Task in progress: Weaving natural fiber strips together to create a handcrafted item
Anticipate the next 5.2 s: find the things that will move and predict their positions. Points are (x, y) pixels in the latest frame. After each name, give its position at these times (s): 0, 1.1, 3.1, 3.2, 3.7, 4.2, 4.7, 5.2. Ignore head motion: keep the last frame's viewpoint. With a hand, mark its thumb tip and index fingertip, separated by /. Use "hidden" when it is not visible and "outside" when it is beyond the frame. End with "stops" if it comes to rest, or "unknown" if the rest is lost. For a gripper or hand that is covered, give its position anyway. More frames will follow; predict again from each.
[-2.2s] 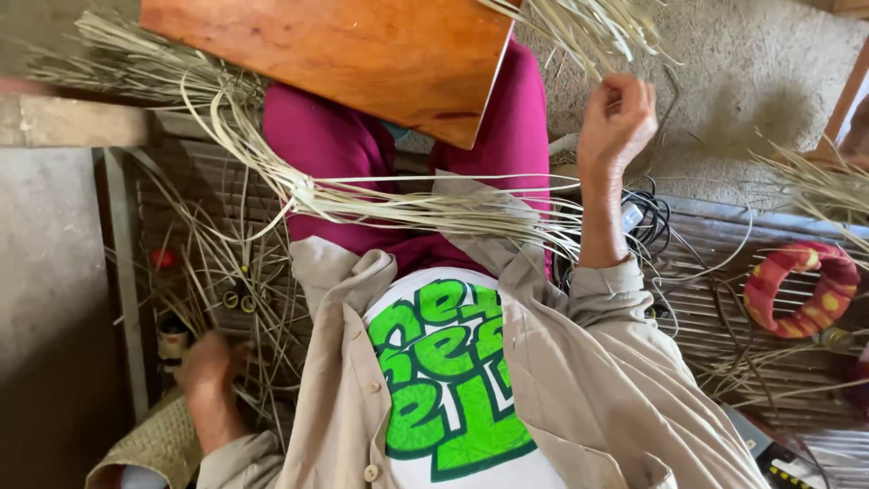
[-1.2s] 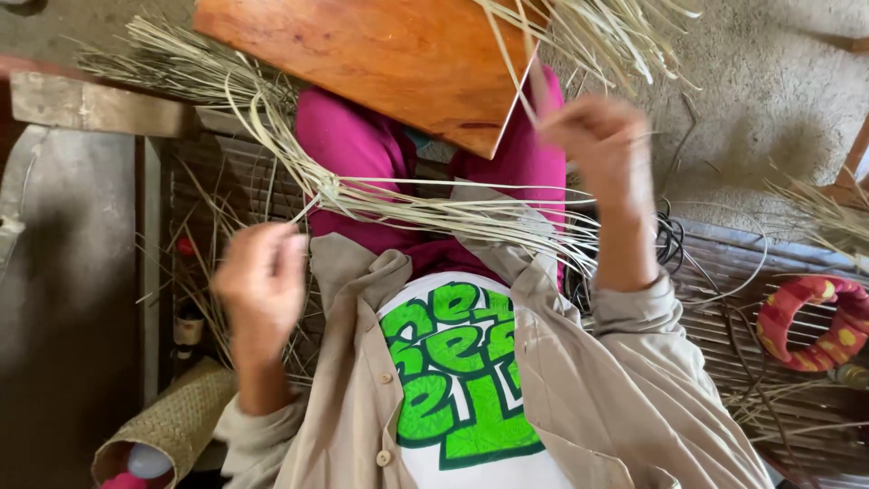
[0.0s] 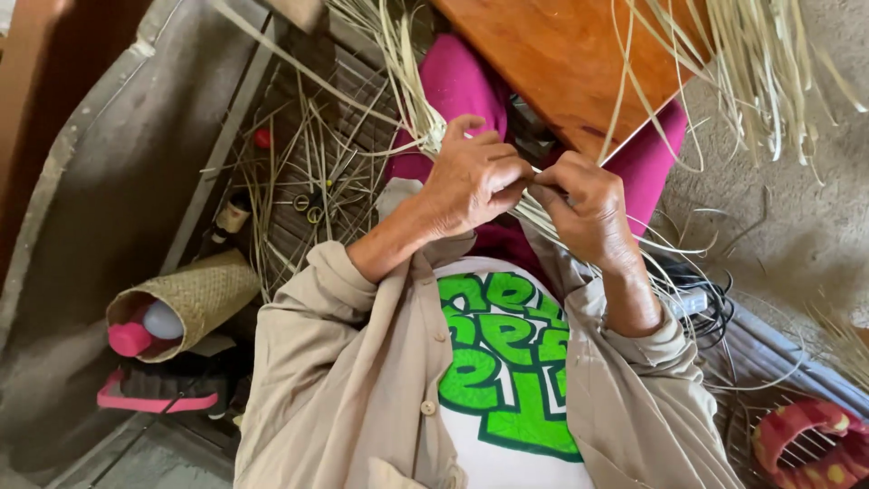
long pale fiber strip: (618, 106) (658, 91) (572, 25) (604, 40) (611, 48) (615, 29) (584, 49) (553, 17)
left hand: (525, 180)/(524, 178) (345, 89)/(371, 57) (442, 160)/(441, 165) (451, 162)/(449, 170) (436, 157)/(428, 162) (425, 119)/(421, 123) (425, 135)/(422, 136) (410, 137)/(406, 139)
right hand: (533, 187)/(534, 185) (649, 187)/(653, 174) (606, 122)/(596, 93) (498, 153)/(480, 137) (452, 154)/(455, 152) (459, 122)/(466, 117) (447, 176)/(453, 174) (427, 129)/(417, 135)

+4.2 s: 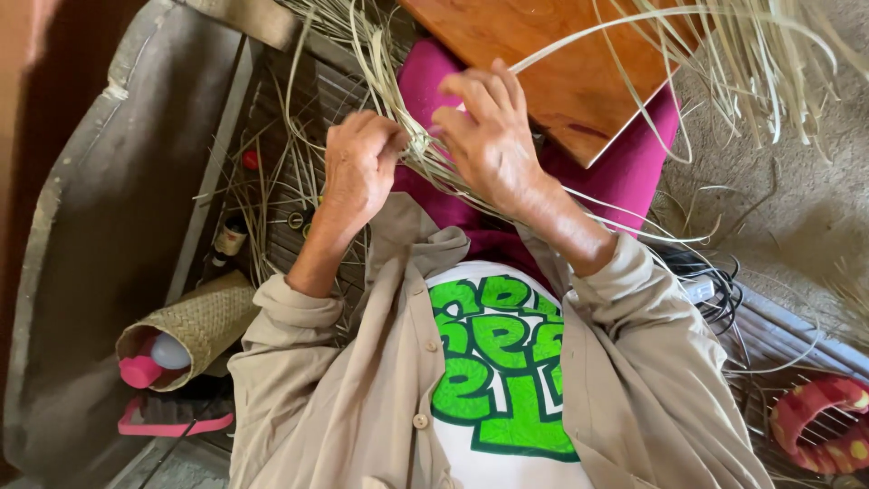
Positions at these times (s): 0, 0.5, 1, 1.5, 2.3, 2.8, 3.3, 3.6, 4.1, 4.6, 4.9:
partly woven bundle of pale fiber strips: (417, 143) (419, 156) (399, 147) (390, 145) (394, 143) (392, 145) (410, 161) (413, 154) (427, 163) (424, 167) (422, 173)
long pale fiber strip: (591, 30) (564, 49) (528, 20) (538, 20) (541, 27) (548, 32) (560, 33) (541, 39) (498, 90) (499, 94) (530, 61)
left hand: (407, 136)/(403, 140) (409, 149)/(406, 150) (396, 152)/(392, 153) (399, 157)/(391, 159) (399, 159)/(400, 154) (403, 152)/(402, 150) (410, 152)/(412, 151) (404, 154)/(407, 158) (422, 165)/(421, 161) stops
right hand: (441, 136)/(446, 131) (436, 188)/(442, 184) (410, 144)/(401, 151) (409, 144)/(396, 148) (405, 146)/(394, 144) (394, 148)/(394, 146) (407, 168)/(409, 164) (413, 141)/(414, 135) (432, 175)/(436, 171) (433, 178)/(432, 178) (431, 169)/(419, 164)

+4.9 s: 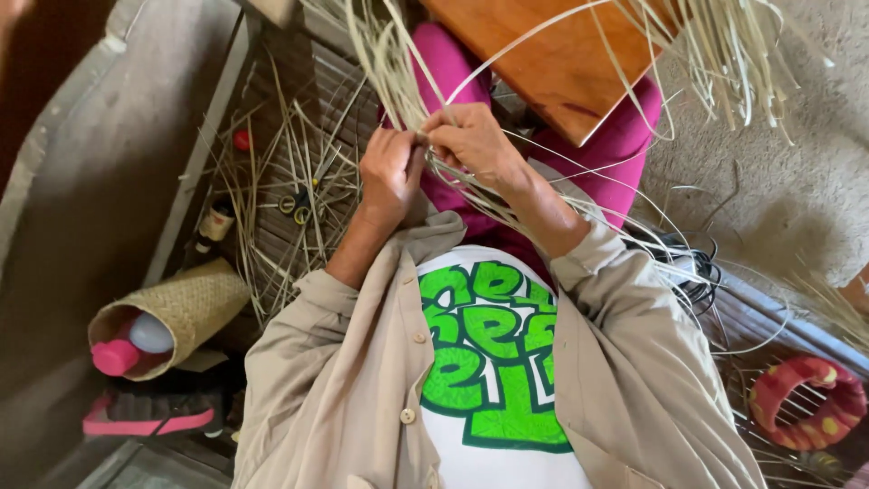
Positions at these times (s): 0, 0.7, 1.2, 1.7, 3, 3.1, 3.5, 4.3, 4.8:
partly woven bundle of pale fiber strips: (425, 139) (417, 139) (422, 139) (424, 141) (413, 139) (413, 143) (418, 134) (426, 138) (447, 138)
long pale fiber strip: (530, 33) (486, 42) (472, 53) (517, 60) hidden hidden hidden hidden hidden
left hand: (422, 139)/(418, 140) (410, 136)/(408, 138) (410, 131)/(403, 146) (413, 129)/(413, 136) (409, 130)/(403, 127) (412, 132)/(407, 133) (421, 130)/(417, 128) (416, 131)/(406, 117) (349, 61)/(353, 73)
right hand: (432, 138)/(420, 134) (421, 119)/(416, 123) (515, 131)/(498, 134) (433, 120)/(444, 123) (716, 369)/(674, 319) (692, 309)/(683, 271) (399, 240)/(386, 206) (419, 185)/(463, 147) (482, 169)/(478, 149)

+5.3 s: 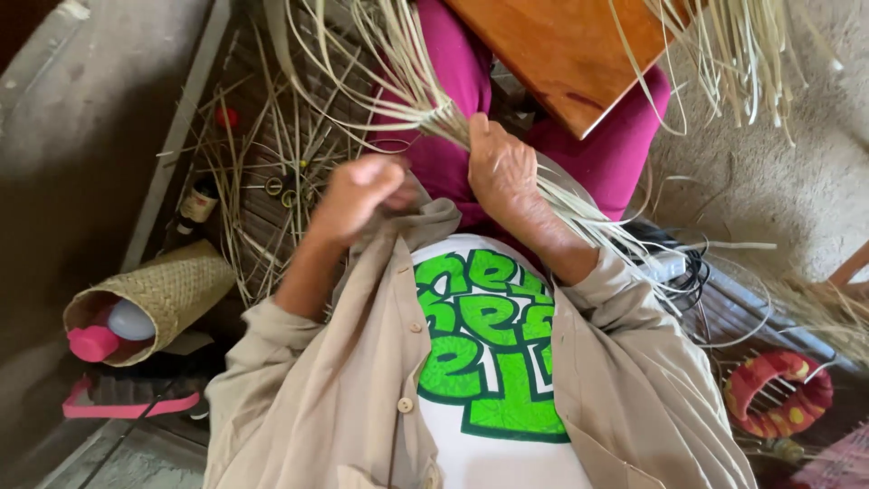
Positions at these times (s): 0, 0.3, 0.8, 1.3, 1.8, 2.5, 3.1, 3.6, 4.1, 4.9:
partly woven bundle of pale fiber strips: (439, 117) (438, 154) (421, 109) (417, 108) (411, 105) (422, 105) (422, 105) (416, 100) (424, 97) (424, 97)
long pale fiber strip: hidden hidden hidden hidden hidden hidden hidden (636, 90) (626, 76) (560, 60)
left hand: (405, 166)/(405, 169) (426, 14)/(428, 16) (352, 26)/(318, 16) (414, 115)/(397, 103) (394, 96)/(395, 103) (374, 87)/(383, 83) (422, 106)/(406, 103) (421, 98)/(406, 98) (399, 84)/(395, 95) (511, 187)/(507, 187)
right hand: (479, 143)/(478, 139) (473, 162)/(466, 143) (463, 123)/(461, 97) (447, 159)/(454, 128) (435, 138)/(434, 149) (444, 135)/(438, 148) (439, 141)/(437, 148) (591, 217)/(592, 224) (675, 126)/(674, 121) (519, 190)/(514, 189)

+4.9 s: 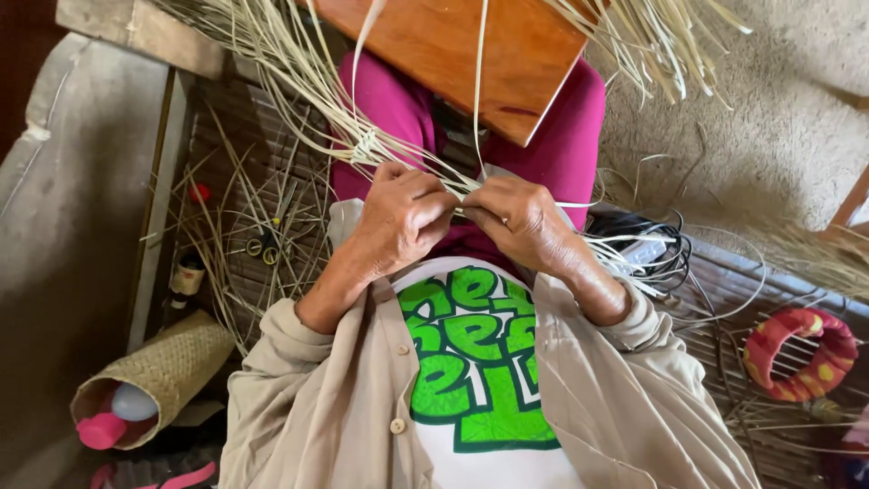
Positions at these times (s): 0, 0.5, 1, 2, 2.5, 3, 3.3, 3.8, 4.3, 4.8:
partly woven bundle of pale fiber strips: (364, 144) (364, 144) (364, 144) (364, 144) (364, 144) (365, 154) (365, 158) (356, 164) stops
long pale fiber strip: (479, 82) (500, 155) (467, 78) (411, 127) (445, 22) (459, 31) (458, 34) (459, 35) (455, 32) (444, 34)
left hand: (456, 208)/(453, 209) (301, 127)/(298, 142) (198, 126)/(227, 101) (297, 182)/(297, 191) (309, 156)/(311, 166) (355, 160)/(350, 151) (356, 162)/(351, 155) (342, 164)/(343, 164) (344, 163)/(344, 158) (351, 164)/(351, 161)
right hand: (463, 210)/(457, 210) (583, 186)/(582, 173) (494, 163)/(490, 158) (490, 82)/(489, 99) (538, 66)/(529, 65) (408, 195)/(408, 187) (404, 205)/(406, 197) (343, 144)/(349, 151) (329, 147)/(336, 153) (354, 182)/(357, 177)

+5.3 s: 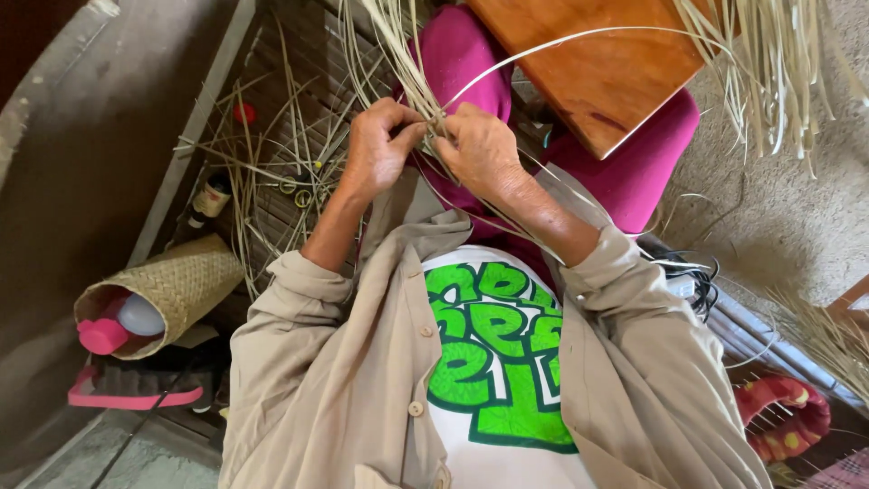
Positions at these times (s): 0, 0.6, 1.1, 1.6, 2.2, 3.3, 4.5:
long pale fiber strip: (563, 38) (581, 37) (586, 39) (595, 46) (584, 27) (574, 31) (601, 144)
left hand: (426, 128)/(423, 123) (415, 125)/(415, 131) (412, 124)/(413, 124) (417, 125)/(410, 128) (421, 127)/(416, 126) (428, 115)/(424, 123) (442, 118)/(435, 125)
right hand: (435, 140)/(446, 140) (423, 103)/(411, 93) (425, 102)/(423, 107) (419, 102)/(416, 105) (423, 121)/(432, 119) (443, 119)/(439, 129) (435, 220)/(430, 191)

